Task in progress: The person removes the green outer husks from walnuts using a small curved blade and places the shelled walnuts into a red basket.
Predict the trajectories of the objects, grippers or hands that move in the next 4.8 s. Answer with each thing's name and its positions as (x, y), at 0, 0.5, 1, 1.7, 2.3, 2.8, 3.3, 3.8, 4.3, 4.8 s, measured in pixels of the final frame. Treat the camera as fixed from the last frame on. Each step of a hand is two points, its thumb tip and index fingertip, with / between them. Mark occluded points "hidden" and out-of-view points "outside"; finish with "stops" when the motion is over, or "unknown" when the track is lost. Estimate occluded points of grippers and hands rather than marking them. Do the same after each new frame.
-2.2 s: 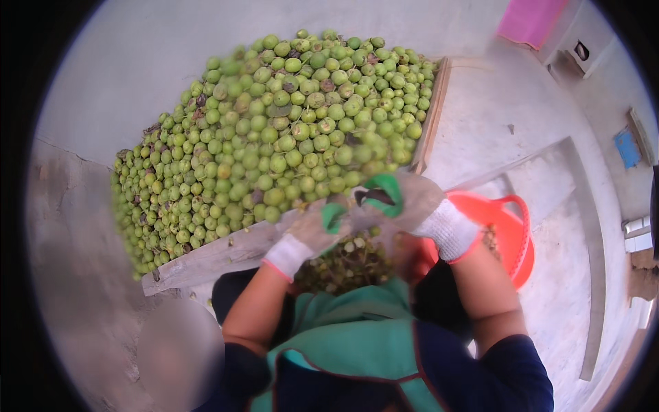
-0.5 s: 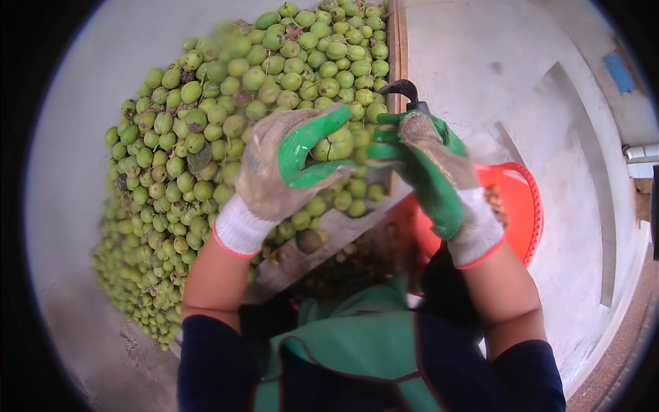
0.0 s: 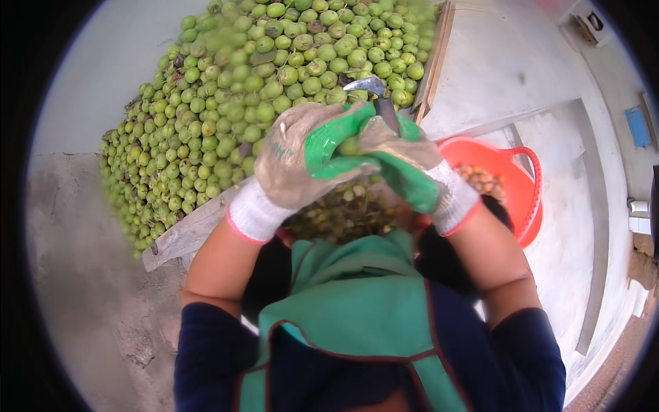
curved knife with brown handle: (381, 100) (375, 106) (340, 125) (361, 104) (344, 115) (346, 132) (330, 132) (375, 109) (362, 112) (359, 122)
walnut with green husk: (350, 146) (348, 144) (347, 145) (346, 145) (318, 148) (330, 164) (320, 148) (310, 132) (332, 132) (330, 139)
left hand: (367, 167)/(364, 117) (315, 182)/(298, 138) (342, 176)/(321, 137) (323, 141)/(330, 123) (294, 125)/(341, 128) (307, 136)/(349, 155) (298, 132)/(339, 134) (289, 128)/(310, 112) (339, 156)/(329, 122) (327, 162)/(319, 144)
right hand: (367, 137)/(351, 118) (368, 136)/(344, 127) (331, 147)/(330, 139) (343, 122)/(350, 119) (325, 142)/(338, 122) (326, 160)/(338, 136) (316, 150)/(329, 113) (354, 130)/(359, 118) (340, 149)/(345, 134) (339, 151)/(346, 146)

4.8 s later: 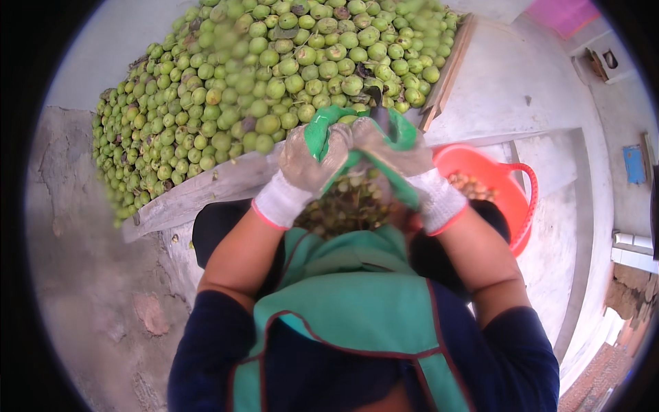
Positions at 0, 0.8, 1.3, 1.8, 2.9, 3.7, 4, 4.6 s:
curved knife with brown handle: (379, 111) (391, 150) (445, 153) (368, 138) (365, 124) (371, 93) (373, 98) (372, 106)
walnut with green husk: (348, 123) (367, 157) hidden hidden hidden hidden hidden hidden
left hand: (340, 145)/(338, 124) (348, 144)/(344, 140) (362, 187)/(348, 180) (358, 157)/(350, 153) (364, 146)/(355, 143) (297, 25)/(291, 4) (256, 6)/outside (196, 56)/(182, 47)
right hand: (356, 136)/(360, 133) (375, 169)/(372, 132) (442, 164)/(449, 157) (365, 148)/(371, 134) (361, 130)/(369, 119) (364, 103)/(369, 88) (364, 108)/(369, 98) (364, 114)/(370, 101)

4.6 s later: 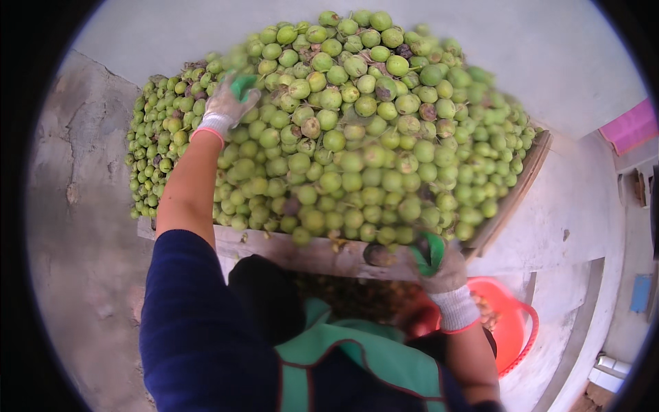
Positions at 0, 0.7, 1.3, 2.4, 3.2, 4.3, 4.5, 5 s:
curved knife with brown handle: (422, 245) (415, 254) (408, 255) (293, 148) (241, 132) (246, 131) stops
left hand: (260, 93)/(247, 72) (355, 94)/(360, 68) (339, 37)/(321, 18) (269, 135)/(287, 120) (219, 121)/(233, 104) (222, 118)/(239, 102) (218, 118)/(240, 103) (227, 119)/(243, 103)
right hand: (412, 253)/(422, 236) (406, 264)/(415, 238) (402, 264)/(410, 242) (298, 146)/(309, 122) (369, 15)/(384, 14) (352, 72)/(364, 66) (306, 61)/(326, 61) (323, 67)/(331, 66)

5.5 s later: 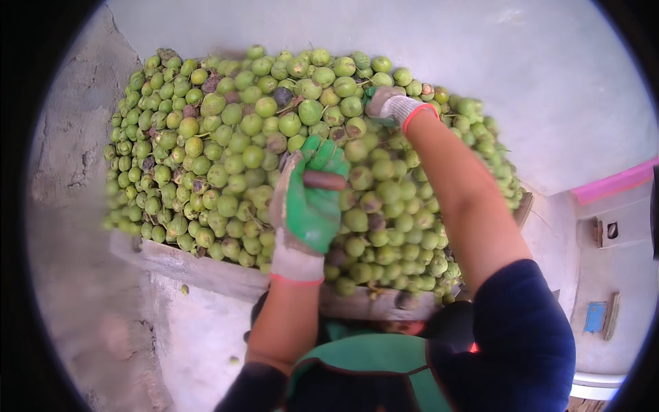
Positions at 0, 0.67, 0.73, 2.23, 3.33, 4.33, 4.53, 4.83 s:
curved knife with brown handle: (322, 180) (318, 176) (334, 176) (351, 185) (362, 190) (422, 291) (435, 332) (426, 344)
walnut with split green husk: (426, 92) (426, 92) (426, 92) hidden hidden (460, 263) (472, 309) (470, 339)
left hand: (292, 156)/(316, 143) (285, 154)/(310, 139) (293, 153)/(318, 138) (329, 157)/(348, 149) (340, 159)/(359, 152) (438, 258)/(450, 254) (453, 295)/(469, 299) (444, 328)/(455, 312)
right hand: (372, 109)/(379, 107) (357, 119)/(378, 105) (363, 121)/(385, 105) (442, 102)/(446, 94) (419, 102)/(434, 96) (453, 280)/(477, 243) (461, 316)/(483, 279) (470, 352)/(482, 324)

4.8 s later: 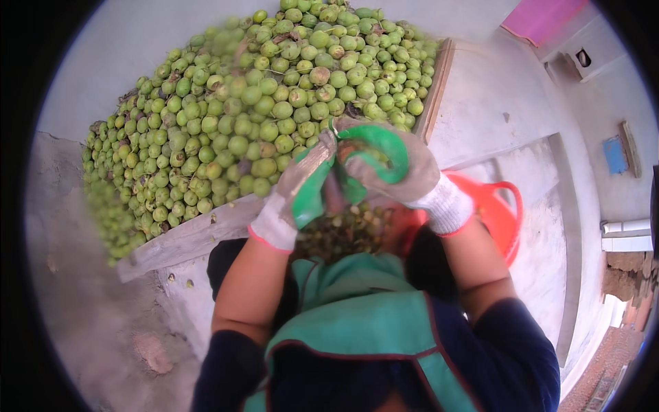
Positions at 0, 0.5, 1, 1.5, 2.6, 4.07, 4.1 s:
curved knife with brown handle: (333, 194) (355, 215) (350, 202) hidden (339, 201) (332, 210) (332, 212)
walnut with split green husk: (348, 150) (352, 151) (356, 152) (364, 170) (353, 151) hidden hidden
left hand: (339, 165)/(344, 144) (343, 165)/(359, 155) (335, 145)/(363, 141) (376, 179)/(362, 147) (335, 135)/(368, 140) (349, 159)/(347, 153) (351, 161)/(349, 156)
right hand: (353, 164)/(349, 127) (353, 167)/(359, 153) (368, 131)/(360, 130) (371, 140)/(358, 154) (368, 149)/(357, 149) (358, 177)/(360, 127) (357, 178)/(358, 128)

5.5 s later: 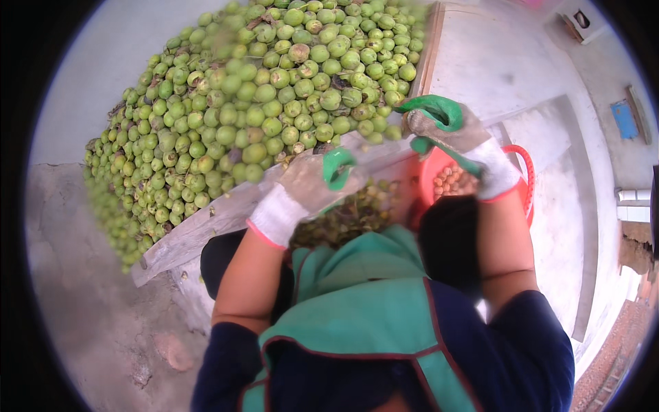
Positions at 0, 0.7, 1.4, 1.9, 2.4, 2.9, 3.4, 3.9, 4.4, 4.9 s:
curved knife with brown handle: hidden (335, 170) (329, 127) (331, 119) (334, 111) (331, 112) stops
green walnut with stem: hidden hidden hidden hidden hidden (317, 116) (341, 154) (342, 152) (343, 154) (338, 148)
left hand: (358, 178)/(347, 162) (306, 129)/(317, 129) (202, 122)/(187, 108) (186, 81)/(172, 69) (196, 83)/(189, 59) (298, 131)/(288, 85) (328, 171)/(324, 148) (328, 151)/(330, 138) (330, 158)/(333, 142) (333, 163)/(330, 144)
right hand: (416, 119)/(412, 115) (325, 187)/(334, 167) (332, 119)/(320, 131) (337, 113)/(326, 120) (327, 119)/(331, 98) (310, 126)/(318, 99) (335, 173)/(331, 133) (333, 170)/(330, 130) (339, 172)/(332, 134) (338, 157)/(325, 130)

